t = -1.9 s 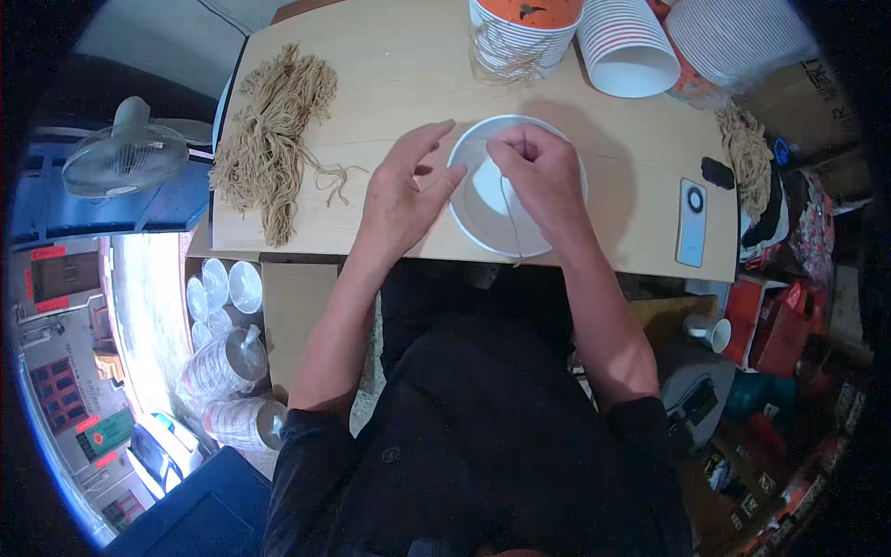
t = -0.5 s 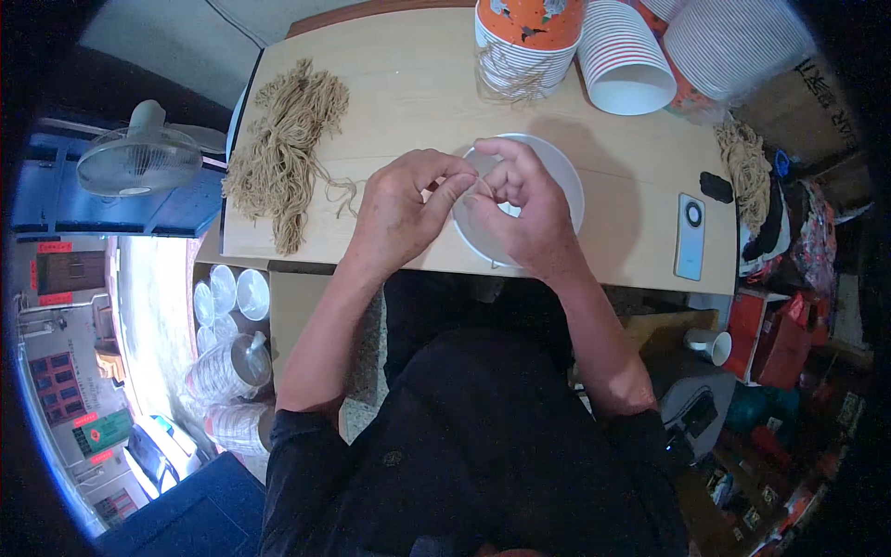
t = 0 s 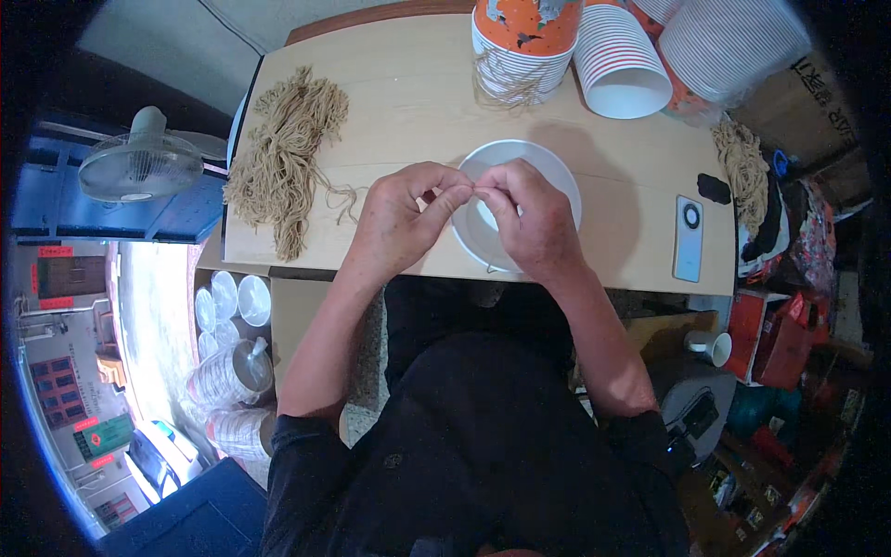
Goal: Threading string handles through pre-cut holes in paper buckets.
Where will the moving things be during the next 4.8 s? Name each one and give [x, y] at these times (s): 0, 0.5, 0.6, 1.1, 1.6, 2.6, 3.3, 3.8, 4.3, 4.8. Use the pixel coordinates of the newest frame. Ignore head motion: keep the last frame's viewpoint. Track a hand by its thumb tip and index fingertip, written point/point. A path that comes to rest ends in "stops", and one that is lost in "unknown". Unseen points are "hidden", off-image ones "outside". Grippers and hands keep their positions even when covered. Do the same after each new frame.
tan twine string: [475, 191] [479, 187] [479, 187] [465, 226] [469, 194] [509, 249] [510, 251] [524, 286] stops
left hand: [466, 193]/[464, 186] [469, 192]/[467, 183] [468, 190]/[466, 185] [465, 183]/[465, 183] [459, 183]/[458, 178] [470, 182]/[469, 181] [450, 176]/[442, 155] [457, 229]/[453, 194] stops
right hand: [483, 190]/[489, 184] [492, 185]/[491, 185] [493, 187]/[490, 181] [463, 200]/[487, 152] [475, 198]/[484, 179] [498, 183]/[500, 186] [502, 176]/[506, 186] [487, 190]/[491, 198] [475, 199]/[479, 206] [477, 198]/[480, 204]

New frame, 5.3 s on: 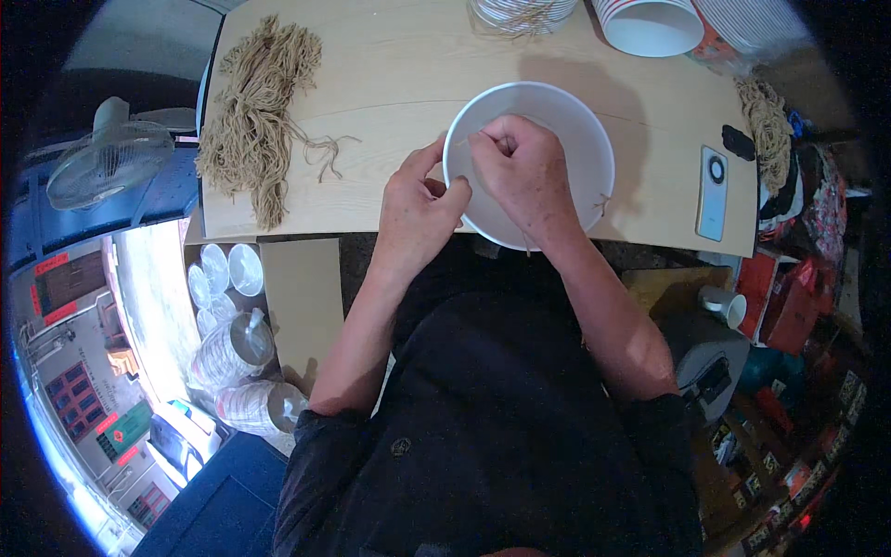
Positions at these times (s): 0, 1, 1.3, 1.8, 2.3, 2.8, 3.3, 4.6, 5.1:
tan twine string: [526, 242] [522, 244] [520, 242] [520, 236] [501, 213] [433, 150] [465, 226] [485, 237] [477, 205]
left hand: [461, 184]/[450, 142] [463, 182]/[454, 142] [465, 183]/[454, 140] [474, 178]/[459, 130] [447, 166]/[458, 144] [421, 157]/[437, 149] [424, 194]/[439, 194] [455, 237]/[460, 226] [445, 222]/[446, 216]
right hand: [478, 140]/[483, 148] [474, 147]/[479, 151] [470, 152]/[474, 153] [477, 141]/[483, 144] [489, 144]/[493, 141] [454, 171]/[442, 148] [590, 528]/[561, 519] [504, 215]/[526, 217] [559, 164]/[546, 216]

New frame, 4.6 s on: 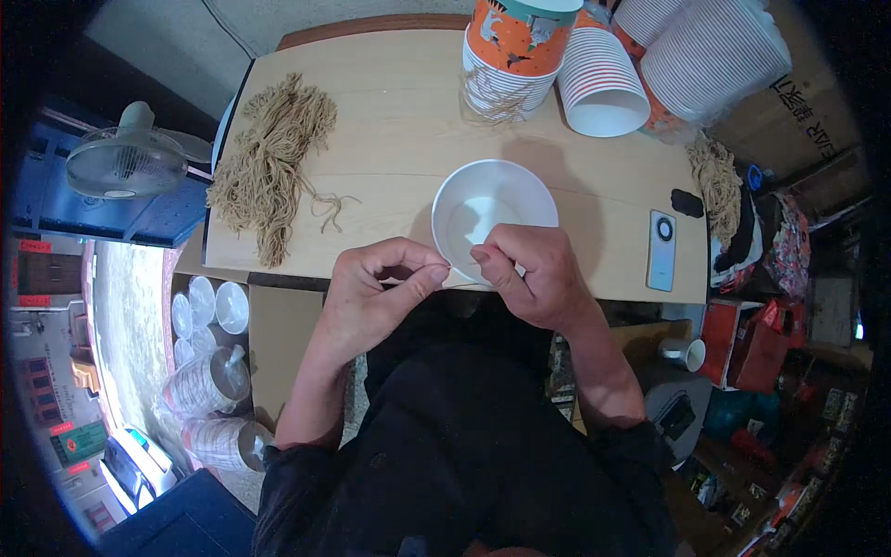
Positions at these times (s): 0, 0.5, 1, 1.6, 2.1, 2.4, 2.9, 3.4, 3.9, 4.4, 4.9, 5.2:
tan twine string: [461, 273] [456, 250] [443, 255] [459, 268] [462, 275] [444, 266] [432, 213] [428, 228] [427, 232] [461, 265] [449, 271] [447, 275]
left hand: [439, 272]/[443, 266] [432, 260]/[433, 257] [422, 259]/[427, 260] [434, 265]/[437, 264] [443, 258]/[445, 261] [423, 230]/[432, 234] [442, 244]/[440, 236] [424, 232]/[421, 209] [412, 230]/[415, 218] [416, 217]/[408, 197] [436, 231]/[427, 209] [432, 234]/[423, 213]
right hand: [476, 255]/[491, 259] [515, 219]/[506, 259] [462, 269]/[465, 234] [479, 243]/[488, 239] [491, 203]/[495, 242] [478, 225]/[474, 234] [447, 224]/[444, 216] [440, 231]/[441, 223] [436, 236]/[435, 229] [472, 216]/[475, 213] [464, 211]/[470, 212] [458, 216]/[465, 218]

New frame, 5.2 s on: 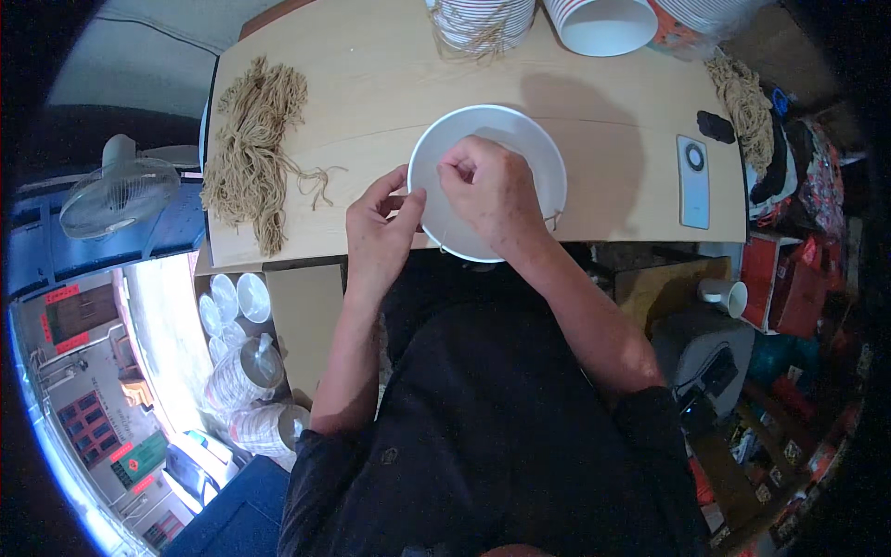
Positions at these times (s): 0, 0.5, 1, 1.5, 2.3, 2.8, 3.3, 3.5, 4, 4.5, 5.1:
paper bucket with white inside: [487, 184] [486, 180] [488, 180] [488, 180] [489, 179] [489, 179] [490, 178] [495, 176] [494, 176] [493, 174] [436, 166]
tan twine string: [443, 237] [448, 235] [449, 233] [451, 232] [451, 228] [451, 227] [454, 223] [456, 221] [459, 216] [459, 215] [434, 150]
left hand: [420, 193]/[410, 171] [424, 192]/[415, 170] [425, 192]/[416, 168] [427, 192]/[418, 168] [427, 193]/[419, 167] [428, 192]/[415, 161] [431, 193]/[411, 156] [426, 187]/[411, 154] [422, 167]/[426, 133] [426, 165]/[430, 154] [366, 141]/[370, 126]

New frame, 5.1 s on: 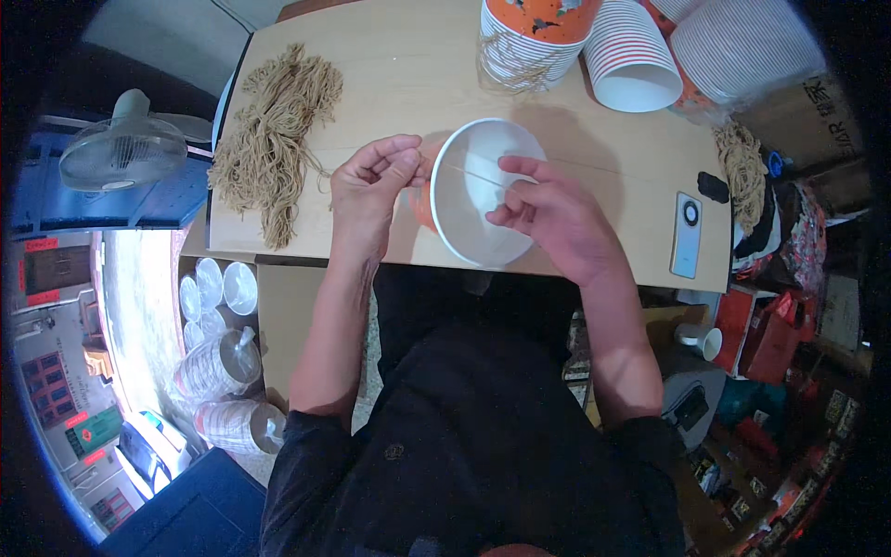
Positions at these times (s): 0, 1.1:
paper bucket with white inside: [483, 192] [412, 214]
tan twine string: [476, 175] [348, 185]
left hand: [412, 153]/[417, 139] [332, 199]/[337, 166]
right hand: [520, 185]/[500, 167] [357, 216]/[357, 201]

